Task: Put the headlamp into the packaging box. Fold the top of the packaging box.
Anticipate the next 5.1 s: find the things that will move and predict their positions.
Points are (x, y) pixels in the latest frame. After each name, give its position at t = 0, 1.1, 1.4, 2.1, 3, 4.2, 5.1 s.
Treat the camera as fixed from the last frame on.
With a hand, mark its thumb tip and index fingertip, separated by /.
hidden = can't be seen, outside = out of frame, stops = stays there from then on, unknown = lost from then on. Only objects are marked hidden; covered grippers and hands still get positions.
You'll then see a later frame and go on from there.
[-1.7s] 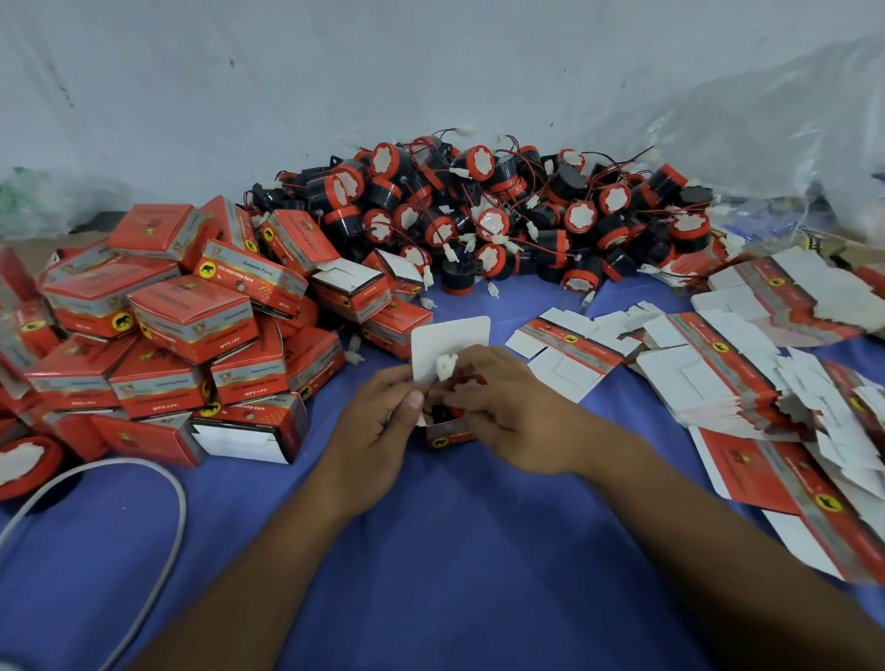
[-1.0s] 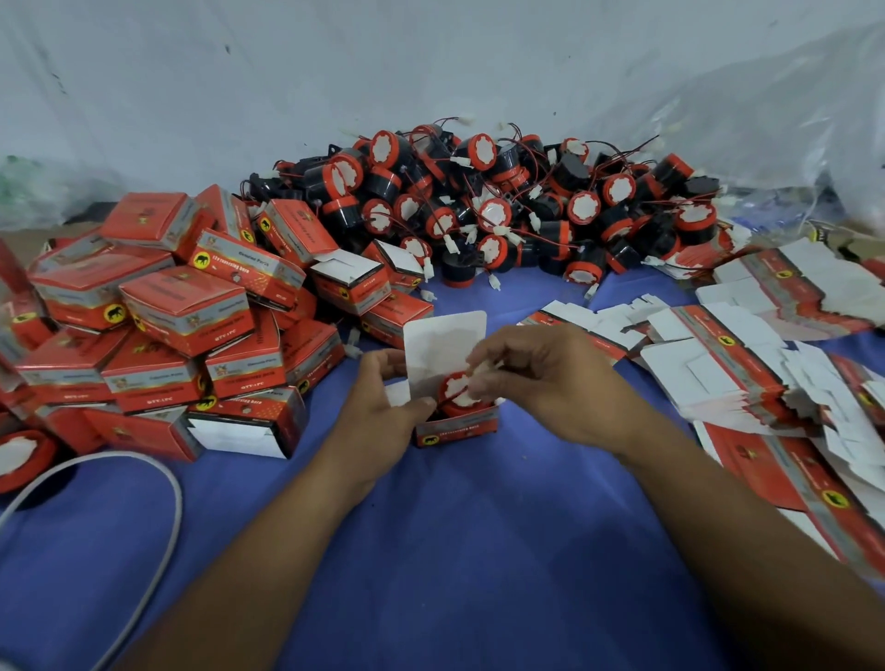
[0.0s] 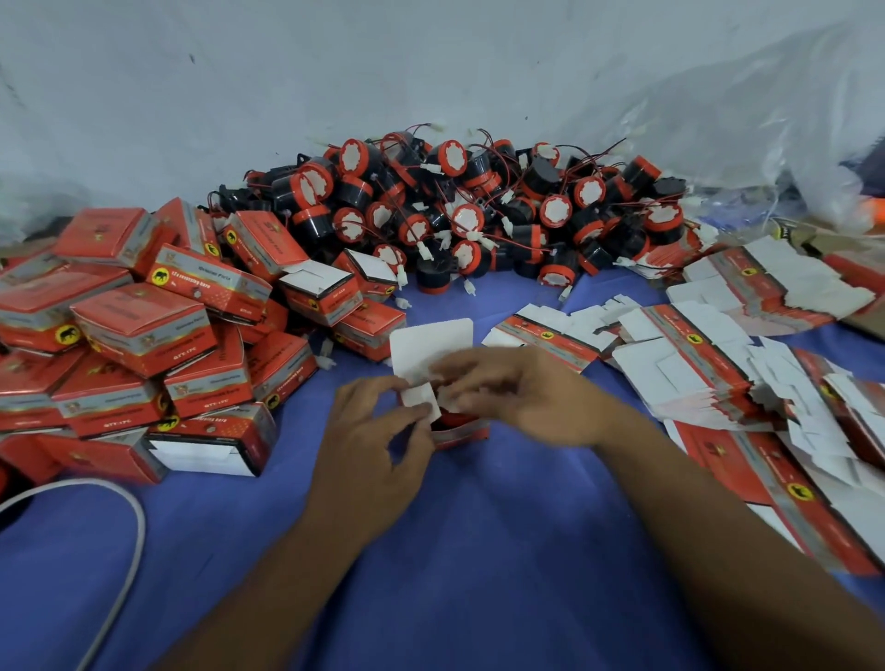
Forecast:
red packaging box: (448, 412) (440, 412) (442, 423) (440, 409) (224, 162) (44, 249) (44, 249)
red packaging box: (546, 342) (546, 342) (546, 342) (546, 342) (546, 342) (529, 356) (375, 369)
left hand: (422, 419)/(426, 405) (436, 426)/(427, 387) (420, 401)/(426, 385) (415, 440)/(419, 386) (368, 393)/(376, 423) (374, 396)/(384, 415) (421, 399)/(342, 319)
right hand: (460, 393)/(450, 401) (450, 422)/(436, 373) (450, 399)/(433, 380) (441, 432)/(419, 371) (235, 182)/(241, 152) (510, 352)/(543, 324) (429, 406)/(394, 369)

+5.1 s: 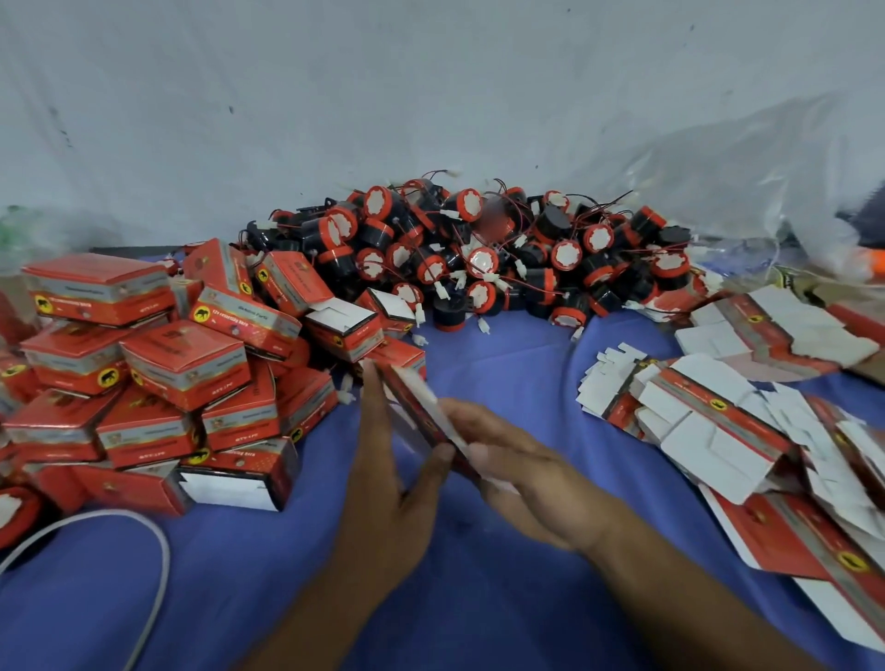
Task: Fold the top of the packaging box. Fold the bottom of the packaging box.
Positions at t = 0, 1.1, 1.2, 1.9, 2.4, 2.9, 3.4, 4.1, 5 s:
red packaging box: (429, 419) (460, 448) (465, 449) (436, 417) (446, 433) (507, 457) (483, 483) (474, 434) (477, 459)
left hand: (446, 439)/(375, 361) (452, 468)/(427, 378) (461, 477)/(425, 377) (451, 460)/(415, 389) (423, 441)/(390, 360) (486, 500)/(472, 423) (436, 458)/(448, 405) (446, 459)/(449, 395) (423, 450)/(437, 396)
right hand: (455, 447)/(421, 409) (454, 508)/(446, 395) (463, 500)/(452, 400) (444, 468)/(418, 436) (448, 462)/(428, 430) (506, 412)/(498, 369) (487, 427)/(464, 392) (477, 410)/(476, 365) (459, 442)/(458, 384)

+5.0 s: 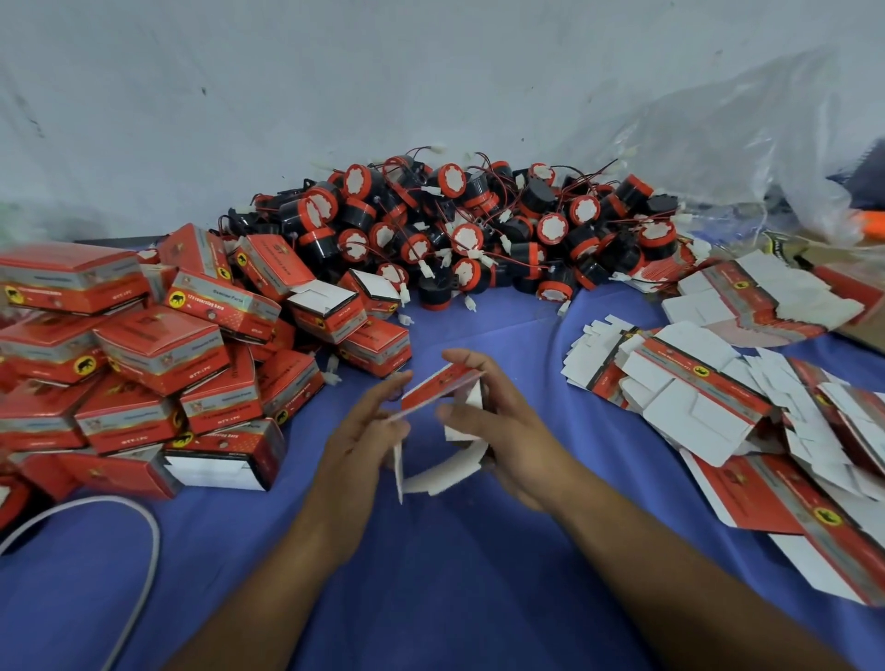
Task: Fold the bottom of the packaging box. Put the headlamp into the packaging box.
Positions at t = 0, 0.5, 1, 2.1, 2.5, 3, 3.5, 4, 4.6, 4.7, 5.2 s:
red packaging box: (441, 426) (453, 419) (396, 395) (415, 432) (420, 439) (417, 434) (424, 424) (418, 427) (417, 417) (420, 404) (425, 407)
left hand: (401, 425)/(415, 372) (453, 471)/(439, 380) (392, 420)/(381, 375) (439, 450)/(424, 383) (443, 465)/(417, 382) (449, 465)/(403, 377) (433, 453)/(414, 379) (412, 458)/(397, 405) (386, 434)/(388, 431) (394, 437)/(392, 425) (407, 441)/(391, 411)
right hand: (437, 415)/(436, 359) (443, 392)/(442, 343) (428, 424)/(431, 343) (423, 401)/(404, 371) (404, 414)/(405, 360) (413, 403)/(414, 347) (415, 427)/(446, 332) (432, 454)/(434, 391) (456, 361)/(450, 403) (497, 320)/(492, 341) (524, 302)/(544, 283)

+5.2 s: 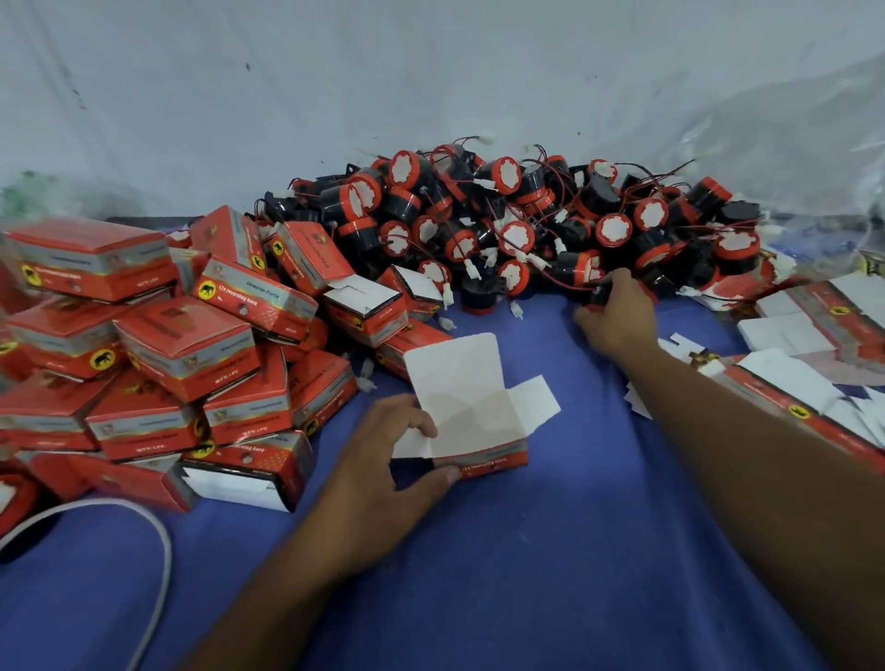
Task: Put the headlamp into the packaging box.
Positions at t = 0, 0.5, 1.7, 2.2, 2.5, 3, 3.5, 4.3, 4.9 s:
red packaging box: (474, 432) (468, 430) (491, 455) (490, 488) (487, 483) (493, 480) (502, 483) (530, 482) (518, 475)
red and black headlamp: (615, 292) (631, 323) (523, 516) (538, 514) (524, 506) hidden hidden hidden (550, 490)
left hand: (451, 468)/(437, 433) (456, 478)/(427, 420) (461, 479)/(464, 490) (471, 461)/(485, 466) (468, 449)/(461, 436) (457, 455)/(442, 427) (499, 483)/(451, 428) (510, 482)/(509, 443) (489, 469)/(468, 409)
right hand: (580, 312)/(603, 293) (600, 318)/(627, 287) (457, 480)/(427, 417) (492, 420)/(472, 383) (481, 440)/(479, 415) (466, 445)/(469, 443) (469, 446)/(486, 475) (536, 463)/(518, 472) (536, 461)/(532, 396)

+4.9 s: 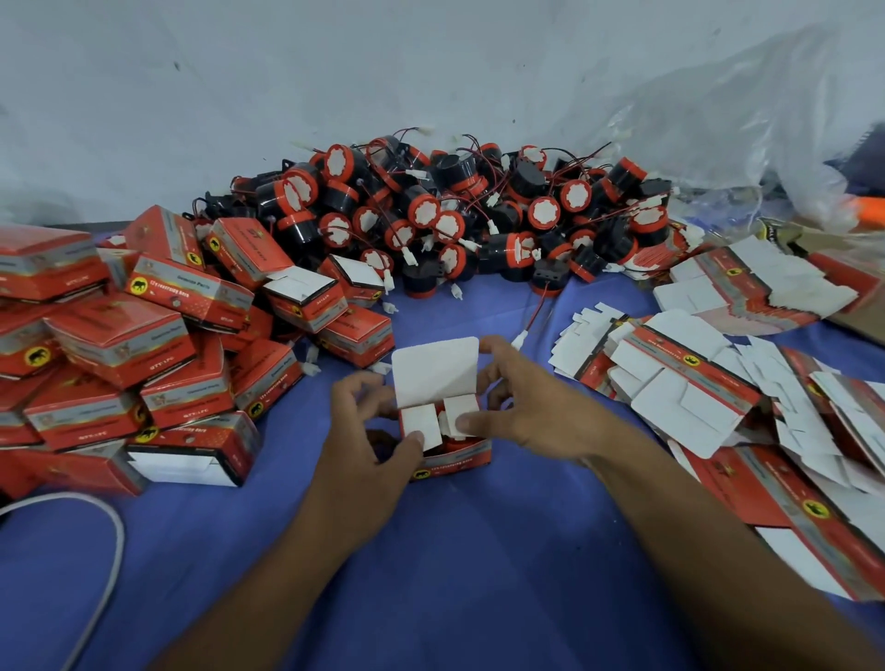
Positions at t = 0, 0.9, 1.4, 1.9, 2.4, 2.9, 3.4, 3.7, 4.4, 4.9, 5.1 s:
red packaging box: (444, 433) (439, 435) (433, 428) (428, 423) (426, 422) (429, 414) (431, 408) (431, 412) (403, 408) (416, 410) (419, 407)
left hand: (419, 430)/(394, 377) (413, 438)/(423, 400) (410, 444)/(408, 404) (399, 421)/(413, 405) (405, 429)/(413, 403) (400, 425)/(411, 389) (406, 427)/(416, 392) (417, 419)/(424, 389) (424, 428)/(399, 361) (411, 424)/(415, 382) (409, 403)/(411, 370)
right hand: (460, 420)/(456, 363) (448, 424)/(425, 396) (439, 418)/(418, 392) (435, 408)/(413, 388) (436, 417)/(412, 383) (449, 409)/(429, 380) (458, 407)/(433, 383) (450, 419)/(432, 378) (441, 404)/(436, 392) (451, 392)/(441, 381) (436, 380)/(447, 334)

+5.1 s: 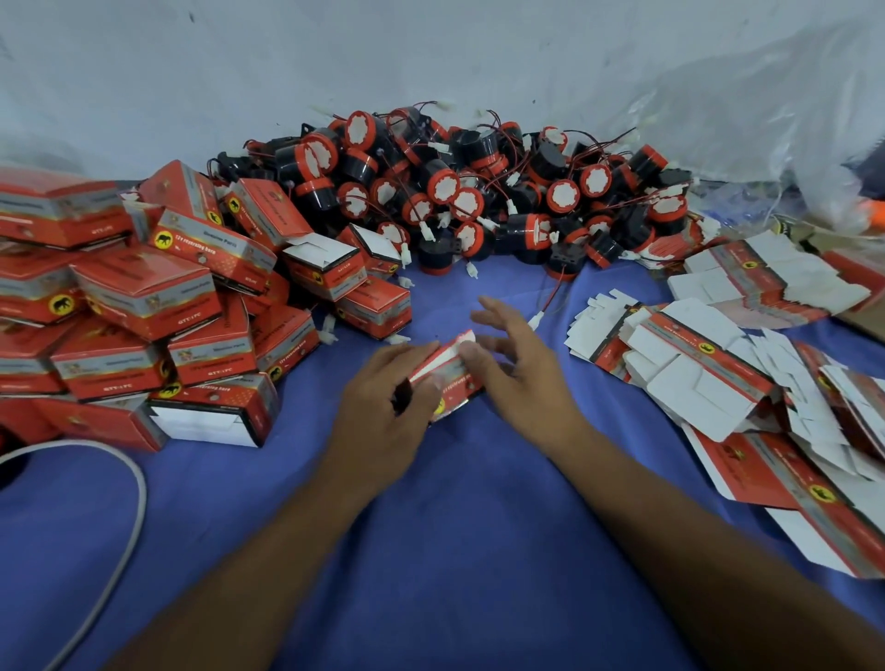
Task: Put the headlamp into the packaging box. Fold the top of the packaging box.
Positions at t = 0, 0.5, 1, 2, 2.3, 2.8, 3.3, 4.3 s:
red packaging box: (442, 378) (444, 395) (441, 404) (428, 395) (440, 383) (423, 280) (155, 173) (155, 173)
red packaging box: (704, 365) (704, 365) (704, 365) (704, 365) (704, 365) (704, 365) (704, 365) (526, 312)
left hand: (433, 373)/(434, 341) (433, 366)/(442, 323) (419, 360)/(434, 338) (430, 379)/(379, 303) (436, 410)/(419, 355) (406, 379)/(411, 366) (396, 385)/(385, 408) (417, 365)/(406, 326)
right hand: (459, 352)/(470, 308) (420, 439)/(428, 339) (414, 439)/(428, 344) (436, 434)/(436, 325) (447, 410)/(465, 356) (425, 309)/(447, 279) (226, 202)/(212, 198) (552, 280)/(534, 300)

